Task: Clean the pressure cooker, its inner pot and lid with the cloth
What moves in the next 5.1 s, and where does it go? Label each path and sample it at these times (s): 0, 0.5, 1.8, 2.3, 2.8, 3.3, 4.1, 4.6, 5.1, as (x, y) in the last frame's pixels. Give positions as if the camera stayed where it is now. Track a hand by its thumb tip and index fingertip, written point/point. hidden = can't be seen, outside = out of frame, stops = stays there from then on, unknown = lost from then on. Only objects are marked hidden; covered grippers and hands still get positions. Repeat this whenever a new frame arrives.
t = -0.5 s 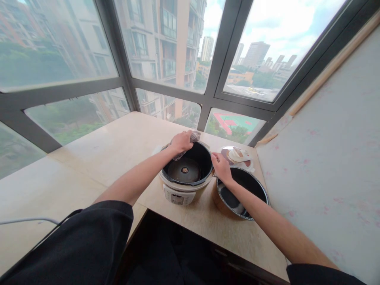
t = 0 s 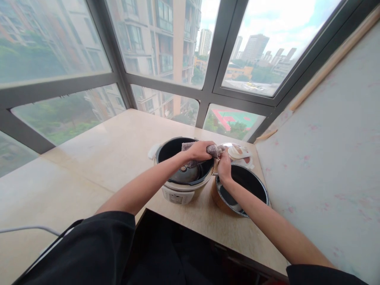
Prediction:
grey-brown cloth: (209, 150) (209, 175) (167, 142) (190, 138) (201, 141) (154, 127) (145, 197) (123, 194) (108, 186)
left hand: (208, 156)/(216, 148) (204, 180)/(215, 173) (163, 140)/(169, 131) (191, 139)/(195, 130) (201, 140)/(208, 131) (153, 128)/(157, 118) (147, 181)/(154, 164) (141, 177)/(159, 169) (138, 182)/(158, 178)
right hand: (224, 151)/(217, 154) (221, 152)/(214, 157) (217, 156)/(214, 159) stops

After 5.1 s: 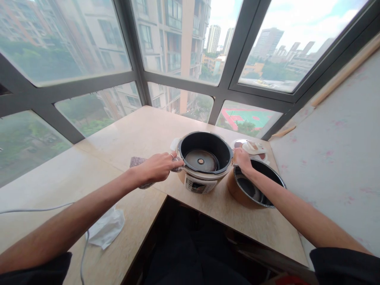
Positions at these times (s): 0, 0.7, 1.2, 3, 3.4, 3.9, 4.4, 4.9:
grey-brown cloth: (142, 169) (175, 204) (201, 203) (223, 182) (223, 183) (229, 175) (260, 182) (238, 195)
left hand: (167, 167)/(183, 165) (210, 197)/(213, 186) (224, 203)/(234, 188) (240, 179)/(243, 166) (246, 181)/(247, 170) (249, 171)/(247, 167) (272, 187)/(272, 185) (233, 200)/(239, 191)

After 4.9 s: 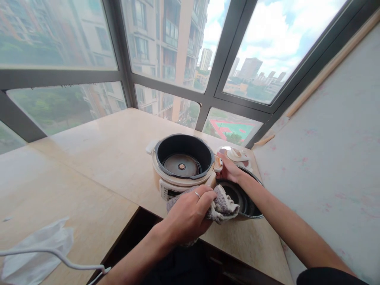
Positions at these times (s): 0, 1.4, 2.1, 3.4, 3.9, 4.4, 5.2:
grey-brown cloth: (215, 204) (185, 154) (194, 159) (178, 165) (182, 153) (202, 157) (132, 139)
left hand: (210, 210)/(217, 199) (189, 148)/(194, 143) (190, 165)/(196, 161) (171, 168)/(182, 170) (182, 156)/(181, 151) (206, 160)/(209, 154) (138, 149)/(133, 138)

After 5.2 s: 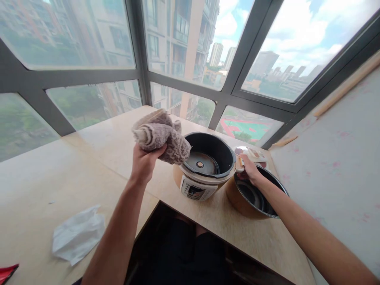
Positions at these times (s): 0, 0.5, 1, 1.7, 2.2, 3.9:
grey-brown cloth: (161, 136) (170, 171) (175, 139) (181, 181) (223, 195) (226, 174)
inner pot: (256, 194) (256, 194) (256, 194) (256, 194) (256, 194) (279, 200)
left hand: (168, 145)/(162, 135) (172, 175)/(165, 168) (173, 142)/(178, 143) (191, 187)/(178, 176) (233, 207)/(244, 201) (235, 178)/(236, 177)

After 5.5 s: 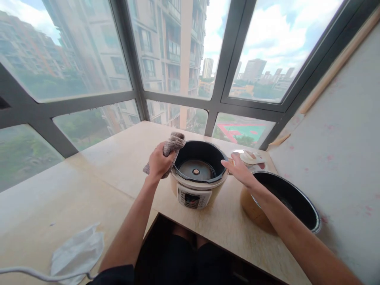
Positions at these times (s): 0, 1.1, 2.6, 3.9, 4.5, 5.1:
grey-brown cloth: (170, 148) (180, 139) (202, 123) hidden (199, 133) (200, 135)
left hand: (172, 151)/(169, 143) (184, 139)/(184, 138) (214, 138)/(217, 145) unknown
right hand: (222, 160)/(226, 154) (223, 164)/(227, 157) (223, 164)/(228, 156) (224, 163)/(225, 158) (229, 149)/(220, 147) (221, 147)/(218, 150)

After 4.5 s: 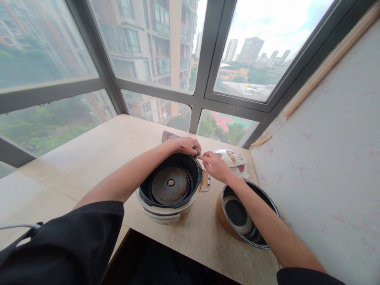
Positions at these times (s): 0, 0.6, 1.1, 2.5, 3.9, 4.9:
left hand: (195, 153)/(200, 153) (193, 150)/(203, 140) (189, 149)/(197, 144) (188, 147)/(195, 143) stops
right hand: (205, 161)/(197, 158) (198, 157)/(196, 159) (199, 157)/(197, 162) unknown

